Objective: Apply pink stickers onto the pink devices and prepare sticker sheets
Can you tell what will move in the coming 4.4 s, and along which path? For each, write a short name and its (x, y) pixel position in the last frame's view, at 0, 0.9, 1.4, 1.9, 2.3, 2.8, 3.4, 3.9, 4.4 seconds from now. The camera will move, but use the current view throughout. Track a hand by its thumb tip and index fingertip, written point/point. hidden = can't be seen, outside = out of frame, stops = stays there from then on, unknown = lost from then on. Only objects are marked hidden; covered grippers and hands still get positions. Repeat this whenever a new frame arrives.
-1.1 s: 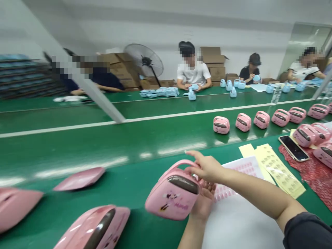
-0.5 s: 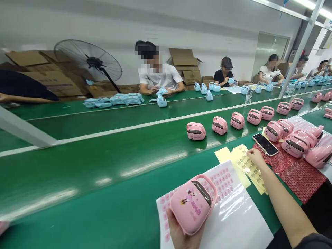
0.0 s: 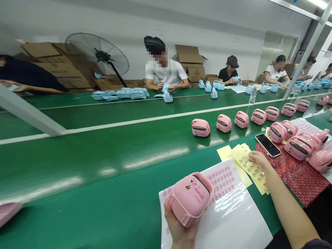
pink device with handle: (190, 199) (201, 197) (173, 227) (161, 220) (174, 207) (178, 207) (202, 215) (201, 220) (206, 224)
left hand: (167, 200)/(176, 185) (183, 197)/(182, 187) (151, 245)/(149, 221) (131, 242)/(147, 210) (154, 221)/(169, 194) (157, 221)/(169, 199) outside/(181, 201) outside/(184, 205) outside/(183, 210)
right hand: (247, 154)/(250, 157) (205, 194)/(208, 198) (189, 182)/(184, 175) (183, 186)/(183, 176) (175, 204)/(185, 193) (182, 202)/(188, 182) (196, 201)/(188, 178) (202, 211)/(181, 188) (194, 194)/(196, 163)

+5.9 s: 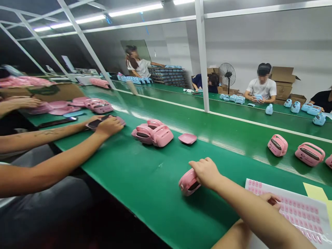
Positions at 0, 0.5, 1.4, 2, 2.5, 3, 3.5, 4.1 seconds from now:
pink device with handle: (190, 182) (269, 204) (268, 199) (278, 204) (285, 207) (258, 204) (236, 202) (247, 196)
left hand: (281, 208)/(281, 203) (261, 181)/(280, 181) (259, 184)/(267, 179) (280, 186)/(276, 181) (290, 192)/(279, 186) unknown
right hand: (192, 174)/(188, 168) (285, 181)/(289, 168) outside outside (311, 213)/(309, 219) (318, 217)/(314, 217) (256, 181)/(253, 166) (274, 203)/(278, 192)

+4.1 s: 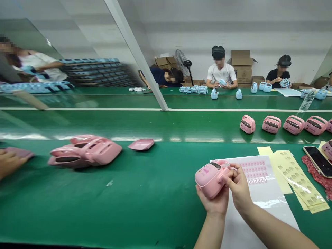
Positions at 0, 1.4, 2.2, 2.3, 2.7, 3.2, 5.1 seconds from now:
pink device with handle: (212, 179) (221, 184) (236, 194) (236, 194) (236, 195) (236, 198) (246, 122)
yellow sticker sheets: (301, 180) (301, 180) (301, 180) (301, 180) (301, 180) (301, 180) (283, 167)
left hand: (201, 180)/(212, 166) (202, 189)/(210, 167) (234, 229)/(228, 177) (234, 228)/(227, 177) (235, 229)/(227, 177) (233, 231)/(224, 179) unknown
right hand: (223, 176)/(230, 166) (245, 158)/(245, 148) (243, 185)/(231, 162) (243, 186)/(230, 162) (243, 186)/(230, 164) (241, 192)/(232, 172) (296, 171)/(297, 159)

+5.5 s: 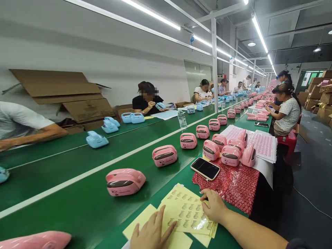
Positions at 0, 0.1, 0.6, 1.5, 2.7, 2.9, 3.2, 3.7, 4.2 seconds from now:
yellow sticker sheets: (189, 210) (188, 210) (190, 211) (192, 215) (198, 223) (196, 224) (193, 226) (196, 219) (198, 216)
right hand: (204, 205)/(198, 195) (204, 204)/(198, 195) (204, 205)/(198, 199) (206, 204)/(201, 199) (211, 230)/(206, 209) (208, 226)/(203, 208) (204, 228)/(199, 213) (202, 218)/(205, 192) (199, 215)/(203, 186)

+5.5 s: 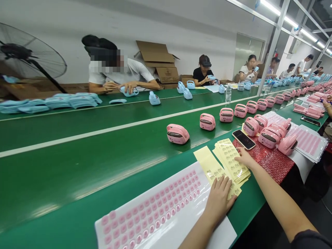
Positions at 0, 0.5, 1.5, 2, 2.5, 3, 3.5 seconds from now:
yellow sticker sheets: (231, 160) (231, 159) (229, 163) (230, 163) (234, 161) (234, 162) (205, 160)
left hand: (234, 195)/(233, 182) (235, 178)/(237, 176) (226, 190)/(228, 192) (228, 175)/(223, 166) (225, 178)/(222, 168) (226, 169)/(228, 168) (208, 164)/(205, 158)
right hand: (235, 158)/(235, 149) (233, 157)/(234, 147) (232, 162)/(234, 149) (233, 161)/(234, 152) (237, 160)/(239, 150) (235, 160)/(237, 149) (230, 174)/(225, 154)

